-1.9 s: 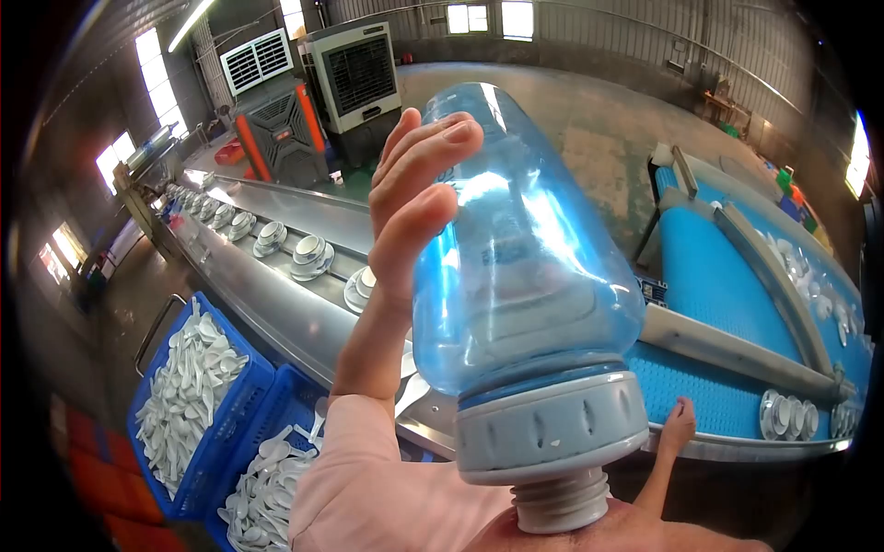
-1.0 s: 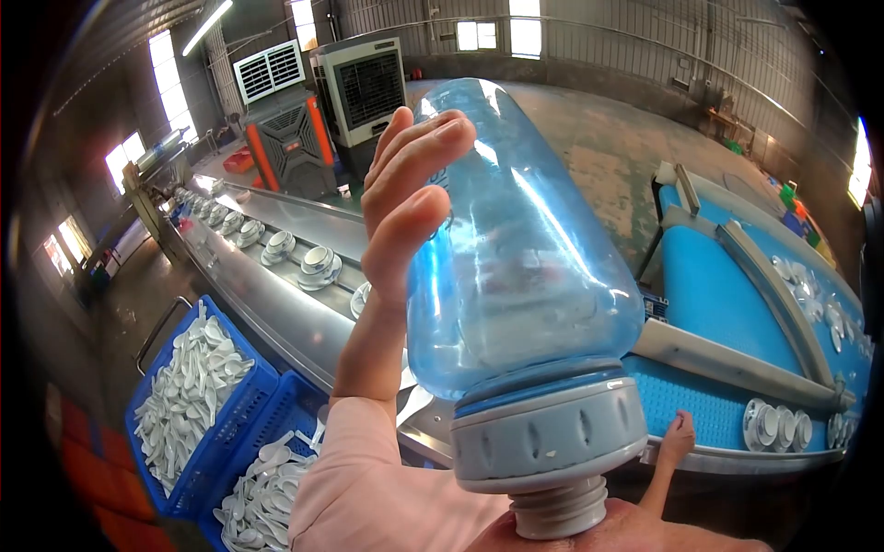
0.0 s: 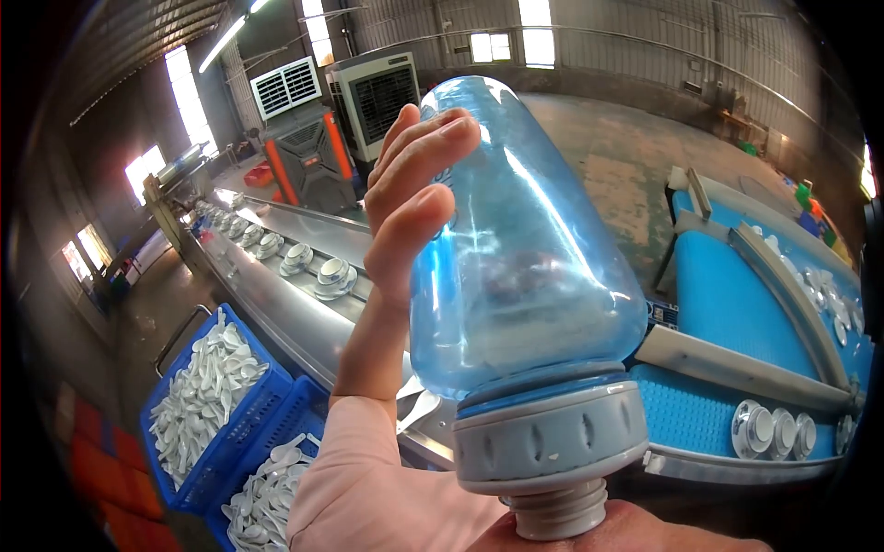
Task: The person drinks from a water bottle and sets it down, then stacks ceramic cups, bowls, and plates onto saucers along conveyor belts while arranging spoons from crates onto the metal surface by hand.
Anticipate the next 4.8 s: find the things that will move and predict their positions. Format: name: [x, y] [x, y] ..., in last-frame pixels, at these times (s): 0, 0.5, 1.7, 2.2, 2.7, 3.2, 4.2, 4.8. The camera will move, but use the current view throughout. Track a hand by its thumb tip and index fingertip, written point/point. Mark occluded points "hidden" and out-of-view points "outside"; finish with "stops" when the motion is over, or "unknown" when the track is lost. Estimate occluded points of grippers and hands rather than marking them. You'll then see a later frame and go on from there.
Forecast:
blue water bottle: [525, 290] [531, 332] [462, 247] [463, 255] stops
stacked ceramic dish set: [751, 429] [751, 429] [751, 429] [751, 429] [678, 373] [643, 367] [425, 311] [425, 311]
stacked ceramic dish set: [780, 433] [780, 433] [780, 433] [780, 433] [780, 433] [780, 433] [642, 393] [501, 346]
white ceramic spoon: hidden hidden hidden [416, 387] [416, 387] [416, 387] [416, 387] [401, 334]
white ceramic spoon: hidden hidden [425, 409] [425, 409] [425, 409] [425, 409] [425, 409] [410, 356]
left hand: [497, 248]/[443, 187] [531, 307]/[493, 256] [476, 252]/[444, 240] [603, 317]/[595, 298] [664, 399]/[669, 370] [614, 392]/[621, 378] [426, 340]/[413, 328] [401, 335]/[395, 328]
right hand: [566, 471]/[565, 463] [559, 470]/[559, 461] [553, 462]/[555, 450] [557, 468]/[559, 454] [549, 464]/[553, 452] [556, 473]/[558, 463] [689, 402]/[696, 377] [562, 364]/[563, 355]

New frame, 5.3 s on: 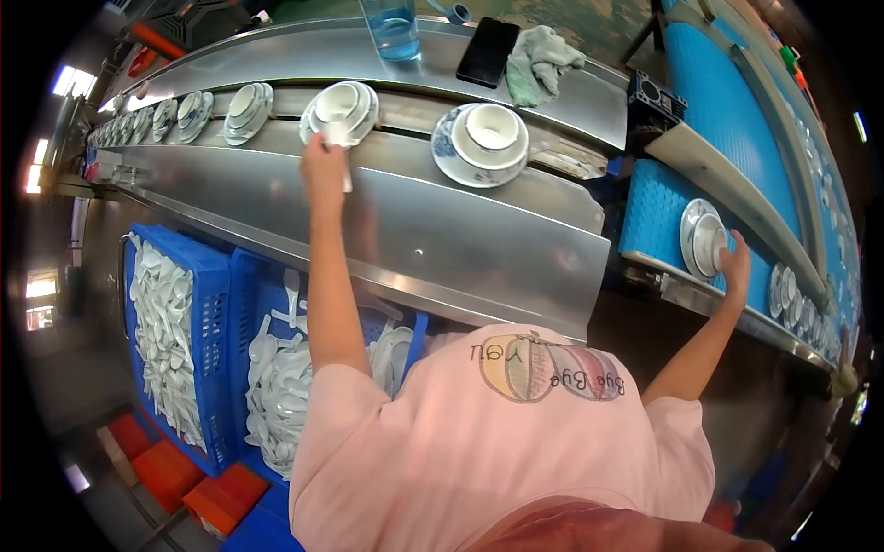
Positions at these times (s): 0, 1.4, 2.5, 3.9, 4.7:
stacked ceramic dish set: [703, 239] [209, 98] stops
stacked ceramic dish set: [780, 291] [780, 291] [684, 222] [275, 87] [275, 87]
stacked ceramic dish set: hidden hidden [802, 311] [751, 274] [581, 165]
bunch of white spoons: hidden hidden [339, 331] [261, 147] [322, 157]
left hand: [334, 147]/[331, 138] [381, 349]/[370, 319] [333, 331]/[326, 322] [269, 139]/[260, 144] [315, 148]/[306, 144]
right hand: [725, 247]/[733, 231] [697, 213]/[699, 202] [673, 200]/[676, 183] [757, 279]/[758, 286] [599, 164]/[595, 139]

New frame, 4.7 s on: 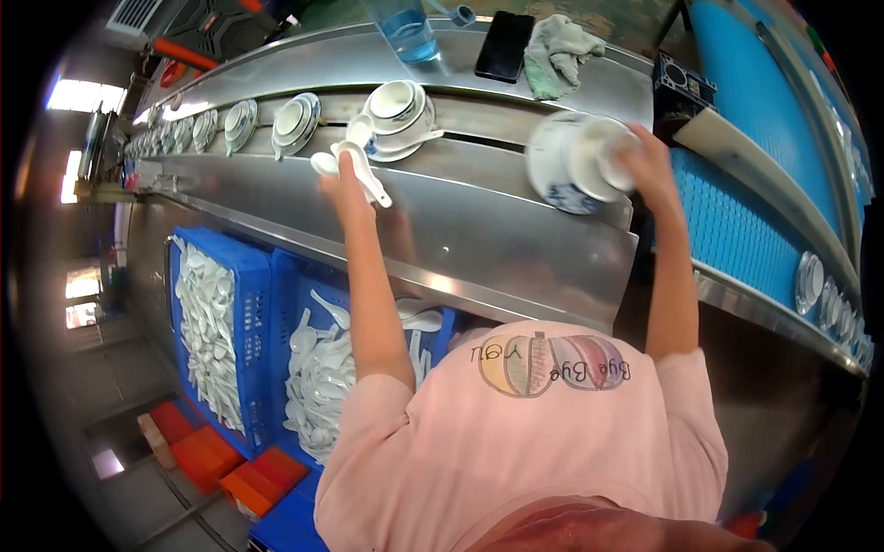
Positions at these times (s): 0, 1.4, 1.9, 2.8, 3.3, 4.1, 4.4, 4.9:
stacked ceramic dish set: [580, 163] [397, 118] [397, 118] [397, 118] [397, 118] [397, 118] hidden hidden
stacked ceramic dish set: [808, 282] [779, 263] [566, 153] [421, 128] stops
stacked ceramic dish set: hidden [810, 289] [810, 289] [790, 276] [677, 198] [428, 132] stops
bunch of white spoons: [354, 163] [407, 201] [432, 192] [441, 217] [454, 207] hidden hidden hidden
white ceramic spoon: hidden hidden hidden hidden hidden [474, 236] [472, 257] [472, 257]
left hand: [346, 155]/[339, 152] [399, 194]/[398, 183] [430, 181]/[426, 169] [449, 202]/[435, 193] [460, 197]/[447, 192] [492, 249]/[474, 228] [418, 311]/[404, 292] [421, 323]/[415, 313]
right hand: [622, 156]/[618, 130] [790, 260]/[790, 265] [605, 146]/[601, 119] [798, 284]/[803, 290] [704, 190]/[702, 167] [645, 315]/[638, 314] [558, 265]/[555, 260] [584, 259]/[583, 250]

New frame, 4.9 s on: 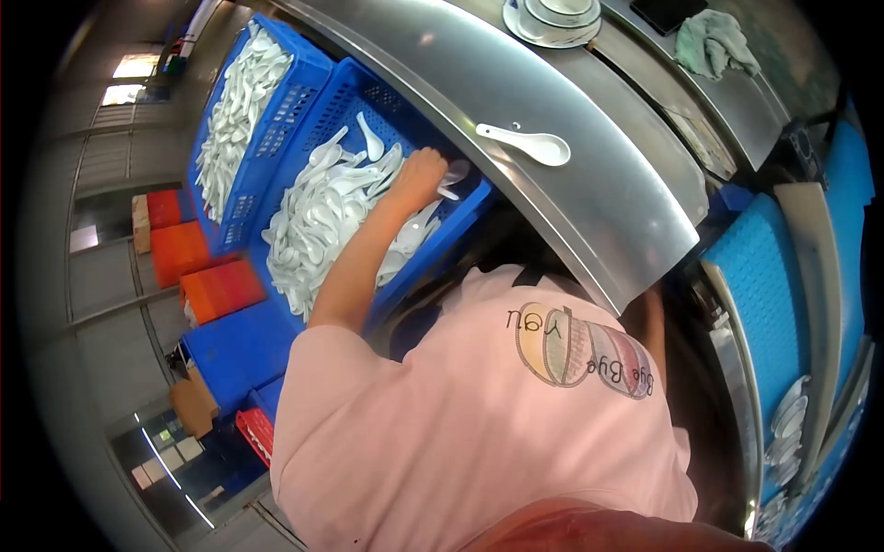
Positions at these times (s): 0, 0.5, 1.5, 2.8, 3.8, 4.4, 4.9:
stacked ceramic dish set: [787, 411] [787, 411] [788, 372] [634, 80] stops
stacked ceramic dish set: hidden hidden hidden [784, 382] [784, 382] [784, 382] [776, 307]
pair of white spoons: [449, 179] [520, 152] [580, 196] stops
bunch of white spoons: hidden hidden hidden [389, 174] [530, 103] [518, 115] [518, 115]
left hand: [439, 188]/[439, 172] [510, 158]/[525, 137] [381, 276]/[329, 246] [405, 210]/[384, 181] [509, 136]/[541, 106] [415, 164]/[423, 130] [435, 180]/[433, 148]
right hand: [632, 232]/[635, 224] [683, 317]/[686, 295] [809, 370]/[813, 363] [702, 186]/[694, 161] [630, 229]/[640, 213] [642, 272]/[642, 256] [793, 317]/[809, 298]

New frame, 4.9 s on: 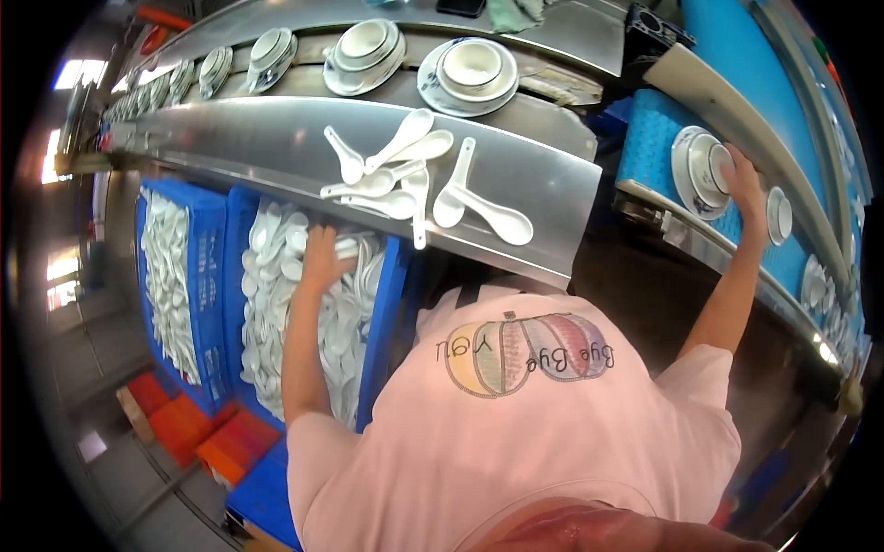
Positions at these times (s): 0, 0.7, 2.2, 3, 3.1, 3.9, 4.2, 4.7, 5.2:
stacked ceramic dish set: [702, 172] [619, 119] [339, 24] stops
stacked ceramic dish set: [778, 217] [778, 217] [641, 88] [521, 48] outside stops
stacked ceramic dish set: hidden [813, 246] [813, 246] [813, 246] [813, 246] [749, 208] [672, 147] [547, 91] [547, 91]
stacked ceramic dish set: hidden hidden hidden hidden hidden [797, 198] [797, 198] [797, 198] [764, 223]
bunch of white spoons: [320, 244] [263, 206] [322, 163] stops
left hand: [353, 257]/[337, 231] [280, 222]/[262, 206] [325, 108]/[319, 101] [352, 88]/[350, 73] [327, 112]/[327, 102] [325, 92]/[321, 93] [310, 88]/[312, 91] [372, 94]/[359, 81] [434, 138]/[431, 131]
right hand: [725, 168]/[729, 143] [657, 121]/[653, 96] [682, 132]/[682, 115] [578, 84]/[578, 70] [637, 98]/[637, 82] [765, 221]/[767, 224] [707, 157]/[710, 142] [622, 86]/[622, 72] [776, 234]/[779, 247]

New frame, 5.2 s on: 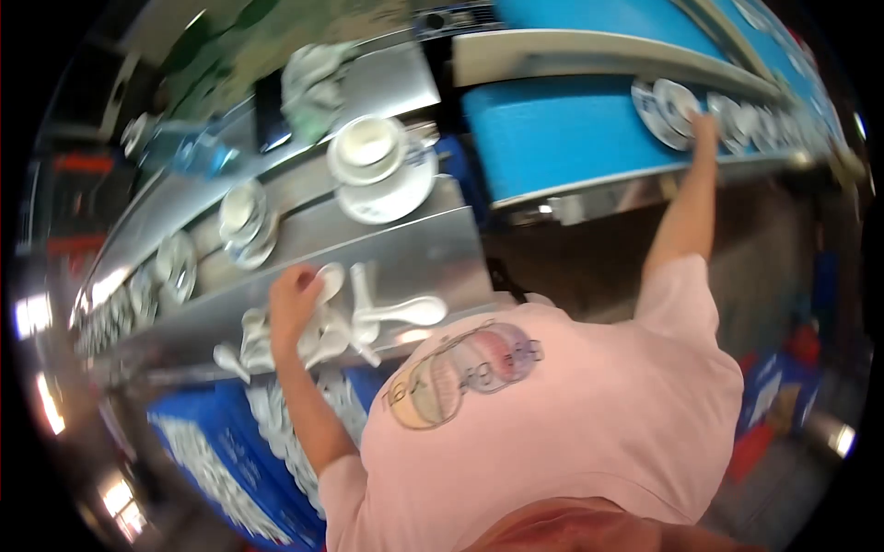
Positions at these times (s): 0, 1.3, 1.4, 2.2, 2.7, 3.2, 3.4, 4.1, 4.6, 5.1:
stacked ceramic dish set: [668, 113] [306, 211] stops
stacked ceramic dish set: hidden [690, 131] [690, 131] [669, 119] [431, 160] [378, 166] stops
stacked ceramic dish set: hidden hidden hidden [710, 137] [710, 137] [710, 137] [710, 137] [671, 119] [398, 167] [371, 178]
bunch of white spoons: [257, 338] [257, 338] [257, 338] [258, 315] [260, 301] [230, 287] [239, 287] [276, 252] [255, 269] [299, 299]
left hand: [317, 282]/[312, 276] [242, 335]/[226, 301] [257, 352]/[240, 311] [253, 313]/[246, 295] [266, 298]/[264, 274] [229, 287]/[214, 269] [239, 281]/[233, 265] [273, 245]/[271, 232] [257, 263]/[251, 258] [314, 298]/[302, 289]
right hand: [686, 111]/[698, 119] [456, 106]/[452, 95] [543, 86]/[540, 74] [684, 126]/[686, 114] [462, 119]/[451, 100] [519, 85]/[516, 67] [670, 87]/[680, 77] [689, 123]/[690, 113] [432, 136]/[415, 116] [633, 97]/[638, 83]

